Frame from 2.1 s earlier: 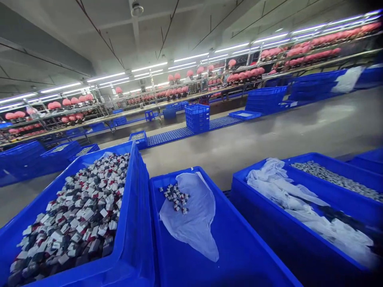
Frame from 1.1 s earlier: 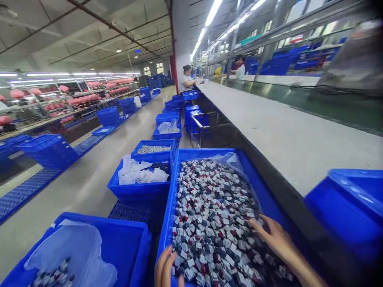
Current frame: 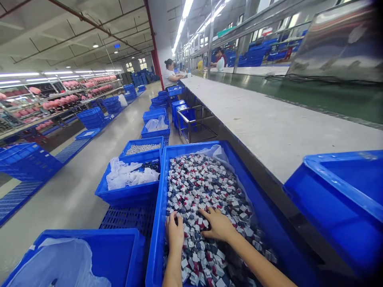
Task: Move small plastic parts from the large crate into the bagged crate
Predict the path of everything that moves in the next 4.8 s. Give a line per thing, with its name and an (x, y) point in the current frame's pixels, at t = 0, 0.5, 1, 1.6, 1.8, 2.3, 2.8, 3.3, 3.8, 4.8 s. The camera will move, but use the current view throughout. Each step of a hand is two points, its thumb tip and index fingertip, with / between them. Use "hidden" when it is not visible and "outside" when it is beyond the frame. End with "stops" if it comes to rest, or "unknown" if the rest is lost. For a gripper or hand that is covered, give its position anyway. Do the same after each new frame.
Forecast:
handful of small grey, red and navy plastic parts: hidden (209, 220) (192, 225) (193, 235) (200, 246) (191, 245) (196, 257) (195, 259) (200, 258) (200, 254)
left hand: (179, 213)/(178, 212) (171, 228)/(171, 222) (183, 212)/(197, 207) (178, 222)/(184, 211) (181, 228)/(188, 216) (170, 233)/(178, 218) (164, 246)/(175, 230) (159, 251)/(169, 223) (163, 251)/(174, 226) (180, 243)/(185, 229)
right hand: (205, 235)/(200, 211) (212, 225)/(205, 212) (192, 232)/(182, 210) (205, 228)/(205, 212) (211, 226)/(207, 215) (215, 238)/(212, 215) outside/(218, 221) (217, 265)/(204, 231) (228, 256)/(209, 228) (215, 247)/(200, 229)

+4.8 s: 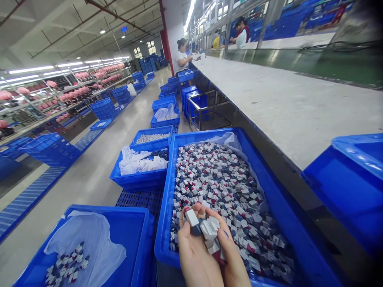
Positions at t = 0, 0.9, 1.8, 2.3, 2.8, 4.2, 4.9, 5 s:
handful of small grey, red and navy plastic parts: (205, 230) (194, 227) hidden hidden hidden hidden hidden hidden
handful of small grey, red and navy plastic parts: hidden hidden hidden hidden (199, 208) (203, 222) (200, 220) (199, 222)
left hand: (186, 219)/(191, 208) (183, 218)/(198, 204) unknown
right hand: (220, 224)/(207, 209) (203, 242)/(196, 214) (193, 223)/(189, 194) (196, 227)/(190, 208) (195, 212)/(193, 203) (202, 235)/(191, 216) (237, 198)/(226, 187) (235, 196)/(228, 186)

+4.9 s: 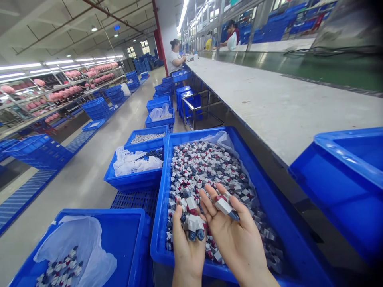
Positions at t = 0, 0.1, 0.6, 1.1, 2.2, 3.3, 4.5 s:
handful of small grey, red and navy plastic parts: (194, 218) (194, 219) (199, 228) (195, 242) (189, 229) (194, 225) (200, 229)
left hand: (181, 206)/(180, 200) (180, 206)/(180, 201) (183, 213)/(181, 206) (180, 220)/(187, 215) (174, 214)/(182, 211) (183, 214)/(178, 209) (184, 216)/(183, 204)
right hand: (229, 193)/(218, 183) (227, 192)/(221, 182) (218, 196)/(219, 188) (214, 202)/(207, 193) (198, 247)/(189, 224) (207, 219)/(202, 221) (211, 218)/(204, 204)

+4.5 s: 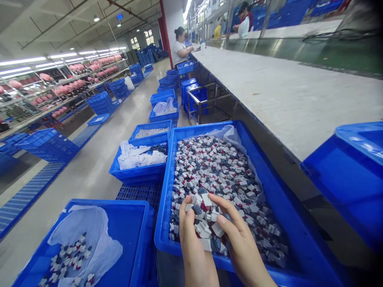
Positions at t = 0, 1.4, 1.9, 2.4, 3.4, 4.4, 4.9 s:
handful of small grey, red and navy plastic parts: (205, 222) (212, 228) (192, 227) (101, 252) hidden hidden hidden
translucent white plastic bag: (85, 241) (85, 241) (85, 241) (85, 241) (89, 242) (100, 243) (102, 237)
left hand: (189, 209)/(188, 197) (188, 215)/(188, 200) (174, 213)/(179, 202) (90, 251)/(105, 232) (120, 264)/(117, 263) (130, 266)/(121, 259) (130, 280)/(125, 263)
right hand: (217, 212)/(210, 197) (225, 209)/(214, 202) (199, 215)/(193, 206) (89, 253)/(100, 229) (112, 264)/(113, 256) (127, 242)/(127, 237) unknown

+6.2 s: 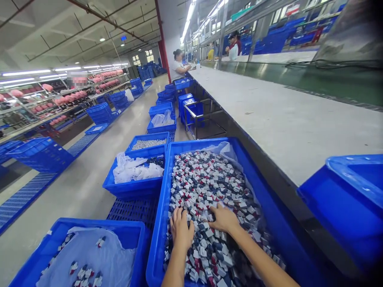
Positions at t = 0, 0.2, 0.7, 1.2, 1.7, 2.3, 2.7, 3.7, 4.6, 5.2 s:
handful of small grey, red and navy plastic parts: hidden hidden (212, 206) (187, 231) (191, 243) (189, 242) (191, 243) (196, 248) (182, 243) (182, 244)
left hand: (190, 221)/(188, 211) (191, 222)/(189, 210) (187, 210)/(193, 206) (173, 214)/(182, 203) (173, 223)/(182, 219) (170, 225)/(180, 222) (173, 226)/(182, 217) (183, 232)/(194, 224) (172, 230)/(181, 226) unknown
right hand: (208, 217)/(212, 209) (208, 218)/(210, 212) (207, 208)/(203, 199) (197, 244)/(195, 215) (207, 264)/(209, 234) (206, 253)/(204, 240) (206, 251)/(207, 245) (215, 250)/(211, 247) (195, 261)/(190, 249) (203, 268)/(201, 246)

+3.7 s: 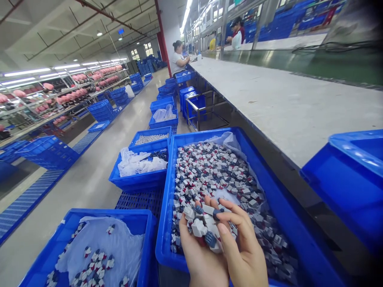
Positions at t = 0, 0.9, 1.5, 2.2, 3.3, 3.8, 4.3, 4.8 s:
handful of small grey, red and navy plastic parts: (203, 224) (189, 221) (189, 222) (189, 222) hidden hidden hidden hidden
left hand: (190, 212)/(201, 203) (179, 211)/(188, 207) unknown
right hand: (221, 224)/(217, 221) (203, 235)/(198, 225) (210, 239)/(208, 221) (230, 216)/(227, 212) (226, 218)/(223, 214) unknown

